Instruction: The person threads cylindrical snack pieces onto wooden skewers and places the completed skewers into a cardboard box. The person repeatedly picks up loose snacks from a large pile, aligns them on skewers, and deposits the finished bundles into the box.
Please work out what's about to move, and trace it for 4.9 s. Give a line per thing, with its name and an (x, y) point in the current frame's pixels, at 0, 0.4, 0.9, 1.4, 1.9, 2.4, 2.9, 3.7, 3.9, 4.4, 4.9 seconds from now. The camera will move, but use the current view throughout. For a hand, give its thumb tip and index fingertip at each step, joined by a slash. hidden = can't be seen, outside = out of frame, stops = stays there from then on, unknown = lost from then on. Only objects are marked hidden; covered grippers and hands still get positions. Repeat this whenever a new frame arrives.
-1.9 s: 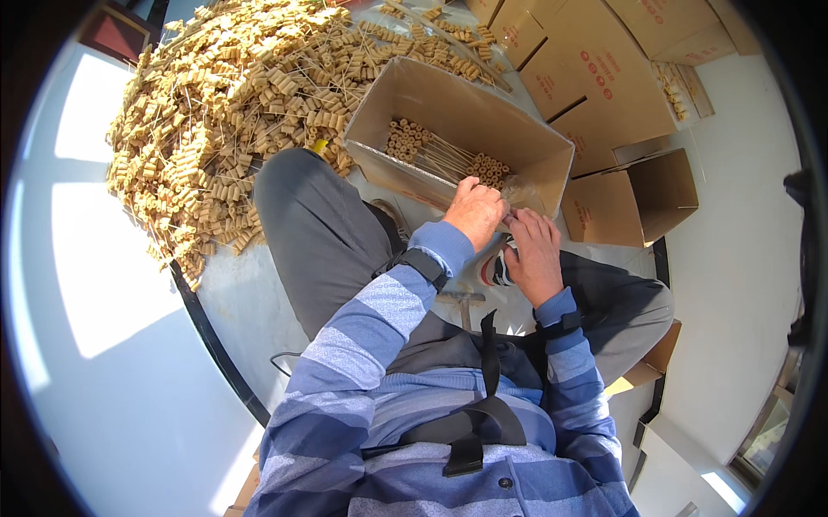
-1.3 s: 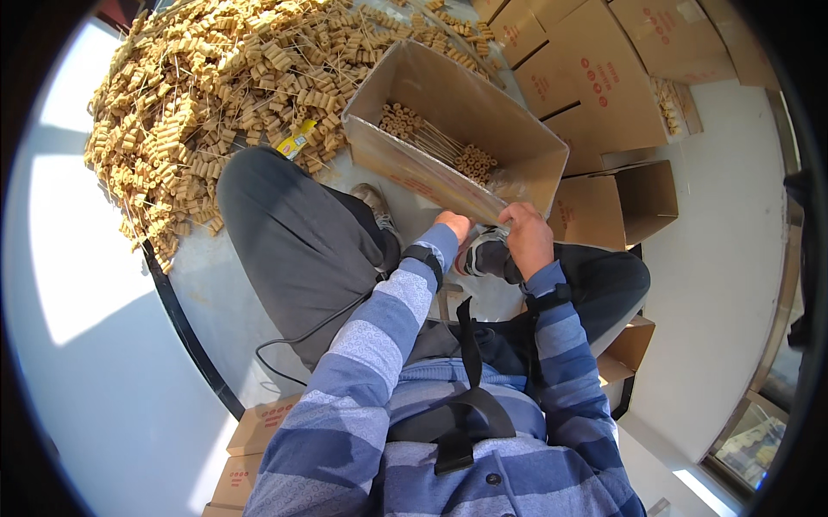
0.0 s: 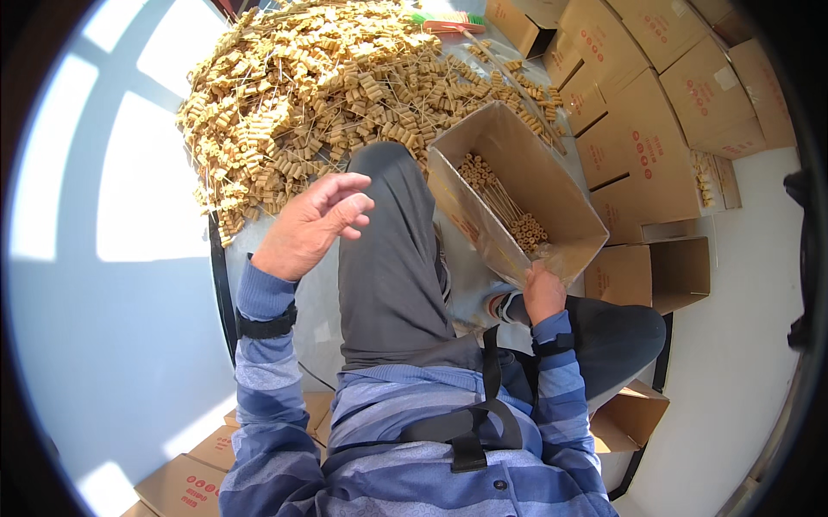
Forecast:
open plastic-lined cardboard box: (515, 196) (523, 206) (534, 205) (540, 204) (529, 203) (527, 196) (542, 217) (536, 235) (526, 236) (525, 222) (525, 215)
small metal-framed stool: hidden hidden hidden hidden hidden (439, 349) (420, 320) (416, 303) (415, 297) (411, 283) (411, 283)
left hand: (357, 198)/(366, 185) (336, 290)/(331, 290) (354, 318)/(355, 322) (393, 346)/(396, 351) (371, 329)/(372, 334) (355, 318)/(352, 325) (350, 283)/(344, 290) (430, 115)/(410, 104) (424, 126)/(413, 109) (409, 123)/(404, 123) (404, 111)/(396, 109)
right hand: (527, 273)/(533, 272) (538, 286)/(542, 281) (543, 287)/(549, 279) (542, 281)/(547, 271) (529, 291)/(531, 284) (506, 252)/(507, 240) (528, 276)/(529, 264) (520, 292)/(517, 279) (518, 284)/(513, 270) (509, 272)/(506, 256) (503, 274)/(502, 261)

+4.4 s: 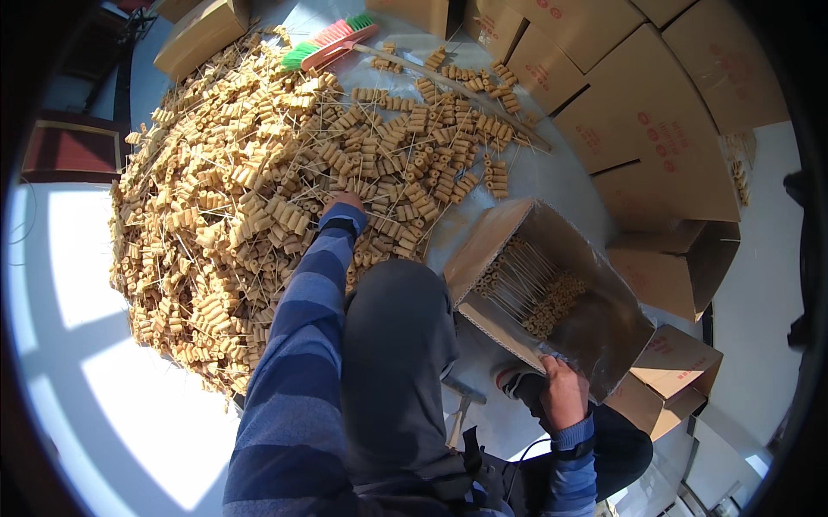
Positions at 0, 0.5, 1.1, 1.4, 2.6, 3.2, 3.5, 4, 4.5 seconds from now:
open plastic-lined cardboard box: (547, 295) (545, 289) (546, 312) (544, 357) (580, 382) stops
bundle of skewered snack rolls: hidden (356, 204) (257, 201) (218, 216) (540, 347) (444, 279) (705, 311) (470, 399) (472, 380)
left hand: (356, 208)/(350, 207) (344, 210)/(333, 209) (246, 201)/(251, 217) (226, 240)/(233, 262) (361, 415)/(346, 382) (389, 393)/(366, 370) (354, 382)/(334, 359) (261, 372)/(261, 348) (413, 469)/(443, 459)
right hand: (552, 376)/(543, 358) (545, 372)/(539, 357) (523, 378)/(527, 367) (517, 384)/(528, 358) (490, 401)/(448, 372) (407, 417)/(354, 379) (643, 342)/(595, 334) (444, 397)/(399, 419) (455, 448)/(416, 442)

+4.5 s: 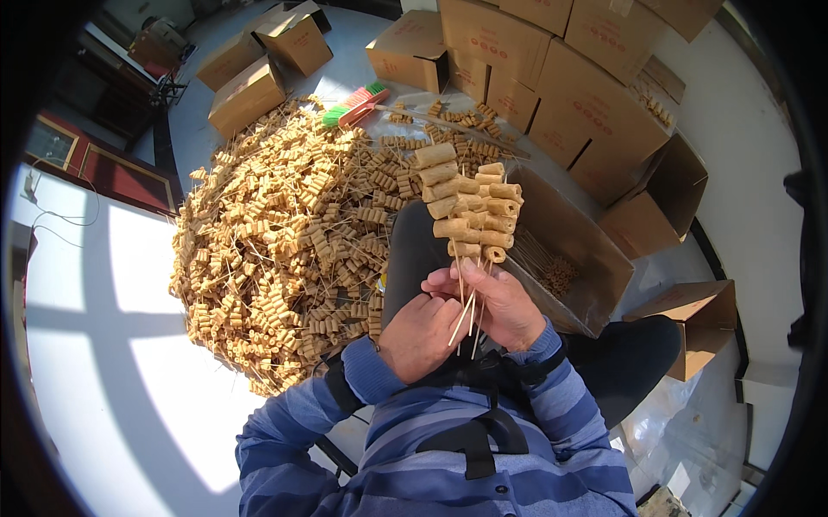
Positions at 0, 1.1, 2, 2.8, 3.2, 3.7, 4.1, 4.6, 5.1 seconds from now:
bundle of skewered snack rolls: (471, 213) (507, 250) (474, 269) (467, 280) (471, 280) (472, 283) (465, 277) (467, 287) (478, 270)
left hand: (453, 334)/(473, 312) (462, 237)/(474, 216) (421, 244)/(449, 216) (415, 252)/(460, 235) (429, 260)/(467, 238) (427, 260)/(474, 242) (429, 260)/(469, 228) (438, 264)/(477, 237) (462, 267)/(480, 234)
right hand: (472, 260)/(448, 271) (496, 297)/(480, 301) (491, 317)/(466, 335) (504, 312)/(483, 325) (494, 291)/(498, 281) (531, 283)/(510, 286) (504, 308)/(507, 293) (494, 321)/(493, 304) (463, 311)/(505, 254)

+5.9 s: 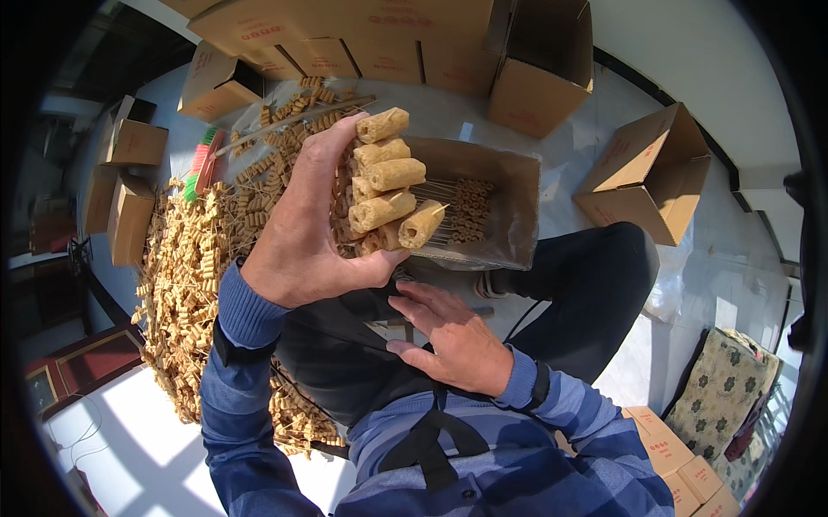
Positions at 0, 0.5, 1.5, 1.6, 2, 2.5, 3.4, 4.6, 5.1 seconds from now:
bundle of skewered snack rolls: (386, 187) (437, 223) (434, 234) (432, 233) (434, 239) (420, 212) hidden hidden hidden
bundle of skewered snack rolls: hidden hidden hidden hidden hidden hidden (224, 330) (193, 292) (189, 327)
left hand: (385, 255)/(361, 133) (424, 241)/(452, 202) (424, 248)/(446, 210) (423, 247)/(444, 211) (423, 229)/(438, 216) (406, 193)/(407, 172) (238, 333)/(237, 331) (203, 306)/(208, 312) (175, 354)/(182, 347)
right hand: (393, 353)/(398, 298) (431, 337)/(429, 311) (432, 325)/(434, 307) (433, 325)/(434, 307) (433, 326)/(435, 307) (435, 328)/(438, 311) (407, 340)/(407, 325) (369, 340)/(369, 326) (327, 403)/(323, 394)

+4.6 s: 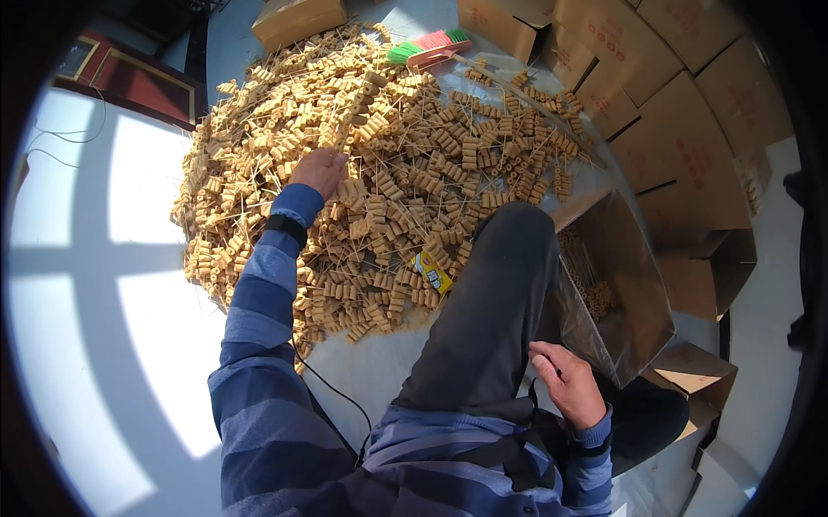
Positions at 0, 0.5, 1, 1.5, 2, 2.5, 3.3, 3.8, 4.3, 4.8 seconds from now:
bundle of skewered snack rolls: (345, 133) (324, 161) (487, 182) (625, 251) (612, 255) (586, 240) (596, 269) (612, 302) (639, 318) (603, 330)
left hand: (345, 157)/(336, 164) (275, 167)/(288, 169) (331, 259)/(363, 256) (478, 324)/(498, 329) (529, 359)/(537, 358) (415, 239)/(420, 225) (388, 174)/(384, 172) (483, 333)/(517, 335) (534, 354)/(543, 336) (548, 322)/(560, 297)
right hand: (538, 362)/(537, 347) (487, 394)/(475, 379) (458, 332)/(432, 302) (566, 286)/(526, 274) (567, 310)/(538, 317) (553, 301)/(522, 310) (563, 329)/(533, 333) (561, 341)/(526, 312) (596, 358)/(566, 349) (567, 383)/(540, 386)

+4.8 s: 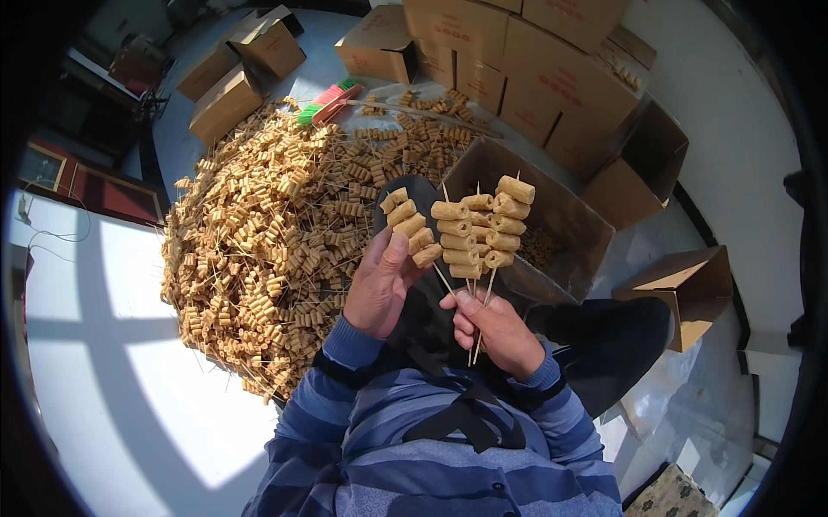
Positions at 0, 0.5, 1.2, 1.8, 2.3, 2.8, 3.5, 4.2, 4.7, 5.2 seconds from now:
bundle of skewered snack rolls: (468, 233) (465, 238) (451, 257) (441, 253) (430, 257) (428, 260) (464, 241) (550, 227) (520, 234) (511, 237)
left hand: (395, 236)/(418, 223) (409, 228)/(434, 208) (408, 246)/(445, 235) (385, 242)/(425, 225) (388, 244)/(436, 223) (391, 242)/(444, 219) (456, 261)/(467, 232) (529, 237)/(566, 206) (503, 243)/(533, 220) (501, 238)/(522, 222)
right hand: (461, 292)/(443, 307) (475, 283)/(451, 305) (463, 302)/(441, 323) (477, 297)/(459, 312) (464, 307)/(442, 326) (465, 321)/(463, 308) (453, 288)/(486, 235) (494, 305)/(507, 282) (517, 289)/(527, 269) (516, 290)/(520, 276)

